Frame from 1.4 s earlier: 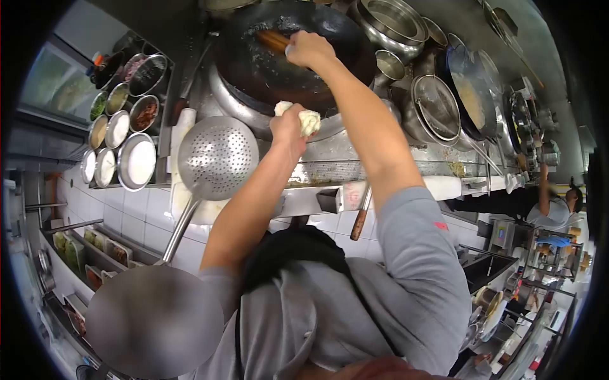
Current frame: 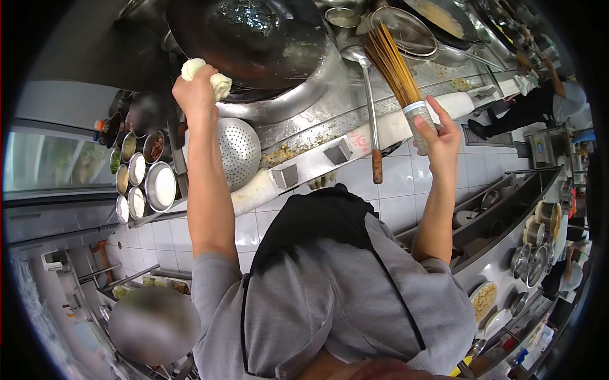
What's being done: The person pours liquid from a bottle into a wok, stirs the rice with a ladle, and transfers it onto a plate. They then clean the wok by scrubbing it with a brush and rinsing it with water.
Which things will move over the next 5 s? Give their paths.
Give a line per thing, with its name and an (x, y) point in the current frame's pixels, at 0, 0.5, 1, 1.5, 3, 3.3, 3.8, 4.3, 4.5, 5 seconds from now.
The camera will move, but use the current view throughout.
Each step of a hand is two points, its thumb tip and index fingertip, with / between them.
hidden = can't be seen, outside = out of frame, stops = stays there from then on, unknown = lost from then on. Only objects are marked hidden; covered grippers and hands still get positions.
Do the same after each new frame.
large black wok: (249, 34) (247, 43) (247, 45) (240, 53) (271, 47) (260, 41) (237, 43) (241, 37) (244, 37) (237, 43)
bamboo wok brush: (404, 85) (401, 80) (301, 82) (375, 90) (360, 126) (356, 121) (289, 40) (265, 44) outside outside
white cloth: (207, 78) (206, 98) (210, 118) (201, 121) (253, 99) (262, 101) (270, 85) (264, 86) (273, 84) (274, 89)
left hand: (211, 67)/(206, 65) (211, 93)/(202, 87) (214, 111)/(201, 105) (202, 111)/(197, 110) (248, 83)/(255, 87) (257, 87)/(261, 90) (281, 91)/(264, 82) (276, 91)/(261, 87) (285, 90)/(269, 84) (285, 95)/(269, 86)
right hand: (417, 116)/(428, 97) (415, 112)/(426, 95) (324, 114)/(325, 89) (388, 122)/(397, 104) (358, 152)/(365, 137) (364, 144)/(370, 138) (316, 37)/(305, 28) (289, 49)/(283, 41) (294, 1)/outside (285, 6)/(291, 1)

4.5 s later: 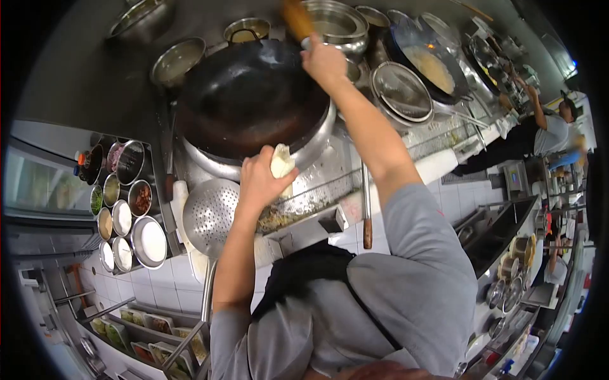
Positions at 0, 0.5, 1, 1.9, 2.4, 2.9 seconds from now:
large black wok: (253, 99) (244, 104) (240, 107) (249, 103) (253, 116) (272, 125)
bamboo wok brush: (301, 25) (293, 27) (291, 32) (317, 75) (346, 175) (357, 188)
white cloth: (282, 161) (282, 167) (284, 179) (284, 180) (283, 185) (280, 197)
left hand: (294, 171)/(276, 160) (292, 175)/(276, 162) (292, 191)/(281, 170) (292, 192)/(281, 173) (291, 196)/(281, 176) (290, 202)/(285, 179)
right hand: (309, 56)/(315, 46) (298, 59)/(304, 53) (293, 60)/(302, 47) (329, 86)/(335, 70) (348, 198)/(362, 187) (356, 258)/(362, 252)

